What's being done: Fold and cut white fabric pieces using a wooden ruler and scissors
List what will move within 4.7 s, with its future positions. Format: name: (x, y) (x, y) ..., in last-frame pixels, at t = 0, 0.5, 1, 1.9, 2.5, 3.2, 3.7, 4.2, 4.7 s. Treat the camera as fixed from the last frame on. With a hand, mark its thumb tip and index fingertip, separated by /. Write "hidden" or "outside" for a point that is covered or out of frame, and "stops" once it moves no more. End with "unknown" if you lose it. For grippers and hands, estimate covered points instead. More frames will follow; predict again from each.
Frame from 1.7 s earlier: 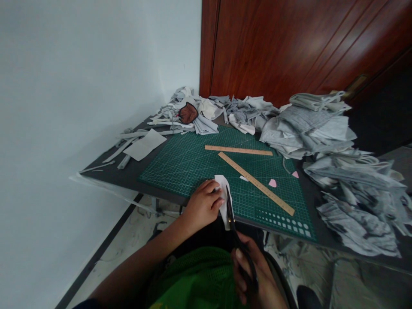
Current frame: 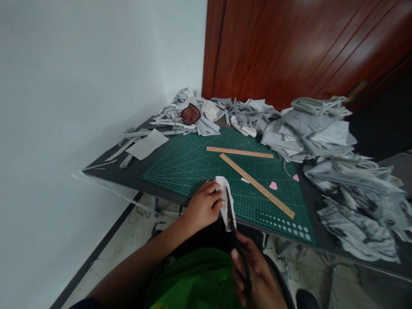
black scissors: (235, 236) (236, 237) (233, 224) (231, 221) (230, 221) (229, 212) stops
left hand: (222, 201)/(225, 200) (224, 197)/(222, 201) (223, 195)/(224, 197) stops
right hand: (234, 248)/(231, 236) (243, 248)/(238, 239) (235, 234)/(234, 231) (230, 230)/(232, 226) (229, 231)/(232, 226) (230, 219)/(231, 217) (229, 220)/(231, 217) (232, 219)/(232, 219) (228, 219)/(230, 217)

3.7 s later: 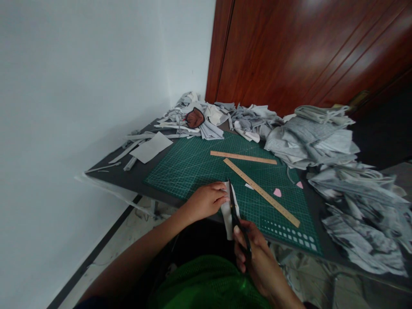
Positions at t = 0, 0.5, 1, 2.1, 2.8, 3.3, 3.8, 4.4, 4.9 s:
black scissors: (236, 219) (236, 220) (235, 221) (284, 198) (292, 183) stops
white fabric piece: (227, 209) (226, 209) (226, 210) (231, 183) (240, 170) (237, 179) (240, 183) (234, 149) (231, 162)
wooden ruler: (261, 191) (261, 191) (261, 191) (261, 191) (261, 191) (261, 191) (260, 191) (248, 174) (244, 161)
left hand: (227, 199)/(230, 201) (228, 199)/(230, 201) (227, 199)/(230, 202) (233, 179)/(228, 172) (241, 165)/(235, 167) (245, 164)/(240, 165) (240, 192)/(237, 181) (237, 146)/(232, 154) (239, 149)/(233, 149)
right hand: (236, 228)/(236, 224) (238, 226)/(238, 226) (234, 227)/(235, 224) (287, 213)/(284, 202) (300, 195)/(290, 188) unknown

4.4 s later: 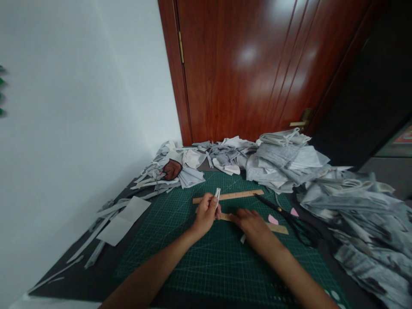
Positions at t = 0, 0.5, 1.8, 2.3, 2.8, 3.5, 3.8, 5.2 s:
white fabric piece: (216, 198) (217, 215) (229, 220) (233, 212) (233, 211) (236, 214) (235, 214) (233, 217)
wooden ruler: (241, 220) (232, 207) stops
left hand: (217, 196)/(216, 204) (220, 198)/(217, 196) (231, 203)/(228, 205) (232, 206)/(233, 212) (235, 207)/(233, 211) (236, 209)/(236, 214) (234, 209)/(235, 214) (237, 213)/(234, 214)
right hand: (244, 222)/(229, 219) (227, 212)/(222, 206) (232, 218)/(227, 219) (233, 214)/(228, 215) (233, 211)/(235, 215) (237, 208)/(233, 208) (235, 210)/(233, 212) (237, 207)/(235, 208)

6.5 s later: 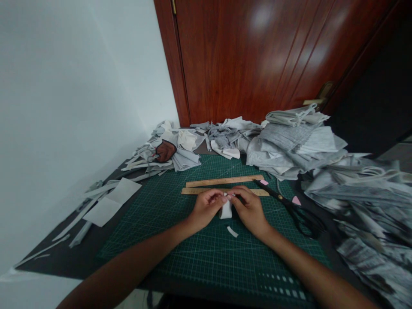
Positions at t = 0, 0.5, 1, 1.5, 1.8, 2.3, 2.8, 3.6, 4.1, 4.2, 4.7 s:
white fabric piece: (226, 206) (223, 205) (223, 204) (224, 201) (223, 199) (223, 194) (222, 193) (224, 191) stops
left hand: (229, 198)/(227, 201) (226, 196)/(220, 199) (224, 193)/(219, 200) (225, 194)/(222, 197) (221, 191)/(219, 197) (217, 188)/(215, 192) (216, 187)/(215, 193) (218, 189)/(219, 194) (207, 182)/(216, 188) (209, 184)/(216, 189) (221, 192)/(215, 185)
right hand: (229, 195)/(226, 198) (226, 195)/(226, 196) (221, 203)/(223, 194) (225, 198)/(223, 203) (224, 199)/(224, 202) (226, 195)/(227, 191) (228, 192)/(228, 193) (232, 190)/(231, 189) (234, 192)/(230, 195) (234, 192)/(230, 196) (232, 192)/(243, 174)

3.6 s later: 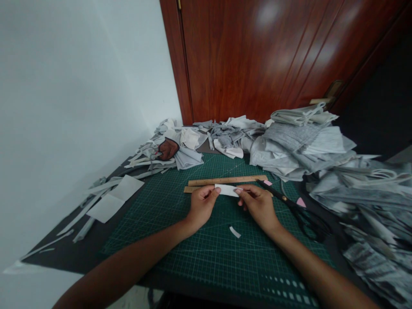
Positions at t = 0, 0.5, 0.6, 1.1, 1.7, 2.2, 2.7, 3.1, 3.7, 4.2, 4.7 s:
white fabric piece: (227, 191) (226, 191) (226, 192) (227, 189) (230, 193) (227, 197) (228, 200) (229, 200) (231, 195) (222, 196) (220, 194)
left hand: (221, 188)/(221, 193) (210, 181)/(219, 187) (213, 182)/(219, 188) (224, 192)/(218, 184) (226, 195)/(222, 191) (232, 203)/(228, 196) (228, 197)/(226, 200) (229, 199)/(228, 198) (228, 197)/(224, 196) (215, 186)/(220, 185) (218, 186)/(222, 189)
right hand: (236, 189)/(234, 189) (238, 191)/(233, 195) (237, 192)/(234, 195) (235, 191)/(247, 174) (235, 193)/(237, 186) (232, 194)/(234, 189) (229, 197)/(229, 195) (235, 192)/(233, 195) (239, 192)/(237, 194) (233, 212)/(220, 209) (229, 211)/(218, 210)

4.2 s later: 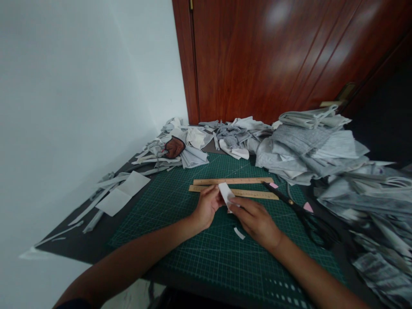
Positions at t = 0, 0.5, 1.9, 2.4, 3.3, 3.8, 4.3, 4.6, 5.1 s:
white fabric piece: (227, 196) (225, 193) (234, 207) (235, 209) (235, 209) (233, 209) (237, 211) (235, 210) (228, 194)
left hand: (221, 185)/(226, 185) (224, 186)/(227, 189) (232, 194)/(231, 198) (233, 195)/(232, 198) (233, 195)/(234, 199) (235, 197)/(232, 198) (237, 200)/(232, 201) (237, 198)/(230, 203) (225, 185)/(221, 192)
right hand: (238, 212)/(225, 209) (234, 212)/(223, 210) (235, 199)/(237, 198) (235, 200)/(234, 200) (235, 199)/(233, 195) (234, 197)/(235, 192) (237, 195)/(238, 200) (234, 198)/(235, 196) (230, 200)/(232, 203)

